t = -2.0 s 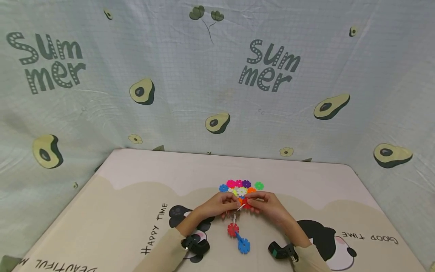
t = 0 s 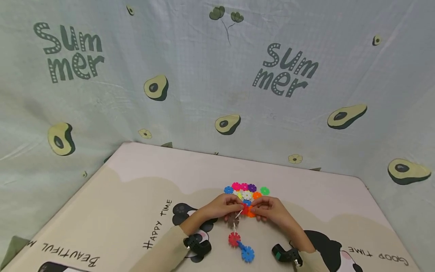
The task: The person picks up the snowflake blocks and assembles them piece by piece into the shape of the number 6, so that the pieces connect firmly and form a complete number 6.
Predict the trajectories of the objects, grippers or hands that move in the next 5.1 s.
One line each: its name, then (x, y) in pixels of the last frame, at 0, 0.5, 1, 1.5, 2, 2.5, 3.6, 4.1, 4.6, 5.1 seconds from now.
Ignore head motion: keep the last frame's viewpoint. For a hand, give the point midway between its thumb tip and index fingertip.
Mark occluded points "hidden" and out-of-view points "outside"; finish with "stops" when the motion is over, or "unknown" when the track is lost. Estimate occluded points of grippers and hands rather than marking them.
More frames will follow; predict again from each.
red snowflake block: (245, 209) (244, 208) (245, 208) (245, 208) (244, 210) (245, 209) (242, 207) (241, 206) stops
orange snowflake block: (251, 212) (252, 210) (252, 208) (252, 208) (250, 208) (250, 207) (249, 205) (248, 204) stops
left hand: (239, 209) (238, 209) (239, 209) (239, 210) (238, 210) (239, 208) (237, 205) (236, 203) stops
right hand: (248, 209) (251, 207) (251, 209) (251, 208) (250, 210) (250, 208) (238, 215) (238, 216) (236, 216) (233, 219)

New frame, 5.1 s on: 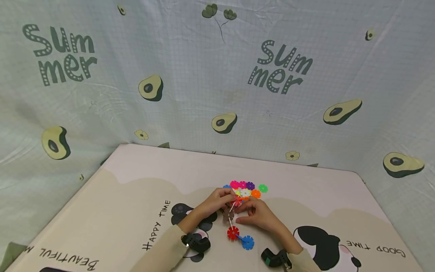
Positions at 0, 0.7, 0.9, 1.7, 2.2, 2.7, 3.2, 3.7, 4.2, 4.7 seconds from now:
chain of linked snowflake blocks: (229, 215) (227, 214) (224, 213) (225, 212) (224, 212) (224, 213) (224, 213) (224, 215) (224, 216) (222, 220)
red snowflake block: (237, 202) (237, 201) (234, 199) (234, 199) (234, 200) (234, 200) (234, 201) (234, 203) (234, 202) (229, 204)
orange snowflake block: (244, 199) (243, 198) (240, 198) (240, 197) (240, 197) (240, 198) (241, 199) (241, 201) (240, 200) (234, 200)
white snowflake block: (236, 217) (236, 217) (235, 216) (244, 208) (249, 200) (249, 198) (249, 198) (247, 198) (245, 198) (239, 197)
right hand: (233, 217) (232, 217) (234, 216) (241, 204) (249, 196) (249, 194) (248, 194) (247, 196) (245, 194) (240, 194)

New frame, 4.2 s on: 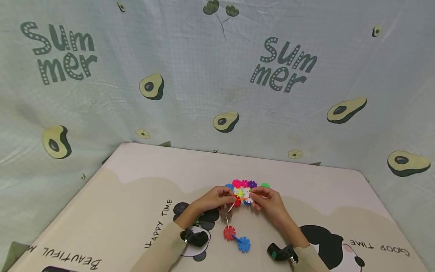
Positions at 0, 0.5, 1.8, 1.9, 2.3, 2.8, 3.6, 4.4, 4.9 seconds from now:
chain of linked snowflake blocks: (226, 215) (224, 220) (218, 224) (218, 224) (218, 225) (219, 225) (221, 226) (223, 227) (225, 229)
red snowflake block: (237, 202) (231, 203) (226, 209) stops
orange snowflake block: (243, 199) (236, 199) (232, 205) stops
white snowflake block: (247, 197) (242, 196) (240, 202) stops
right hand: (247, 194) (242, 193) (247, 200) (247, 202) (246, 203) (247, 202) (247, 200) (248, 202) (246, 203)

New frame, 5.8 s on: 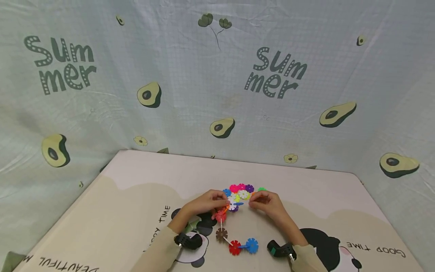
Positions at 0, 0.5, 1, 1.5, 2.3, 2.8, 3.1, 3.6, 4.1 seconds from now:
orange snowflake block: hidden (255, 196) (256, 197) (256, 199) (251, 199) (250, 200) (249, 202) (248, 207) (247, 198)
right hand: (247, 202) (255, 196) (252, 197) (253, 197) (248, 196) (248, 196) (246, 198) (245, 202) (245, 196)

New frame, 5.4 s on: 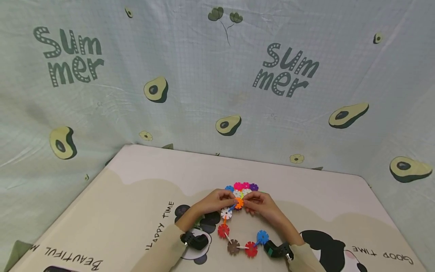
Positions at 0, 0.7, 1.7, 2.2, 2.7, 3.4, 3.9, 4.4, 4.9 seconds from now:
white snowflake block: (247, 193) (247, 193) (248, 196) (249, 200) (248, 202) (247, 203) stops
right hand: (241, 201) (245, 193) (245, 197) (247, 198) (246, 204) (244, 205) (244, 205) (248, 202) (256, 195)

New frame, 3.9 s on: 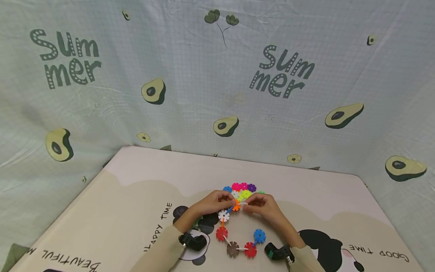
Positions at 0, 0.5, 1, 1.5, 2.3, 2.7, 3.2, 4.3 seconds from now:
green snowflake block: (261, 192) (261, 192) (261, 192) (262, 196) (263, 194) (261, 196) (254, 200) (250, 204)
right hand: (242, 206) (246, 202) (254, 196) (258, 196) (260, 193) (260, 191) (253, 196) (247, 202)

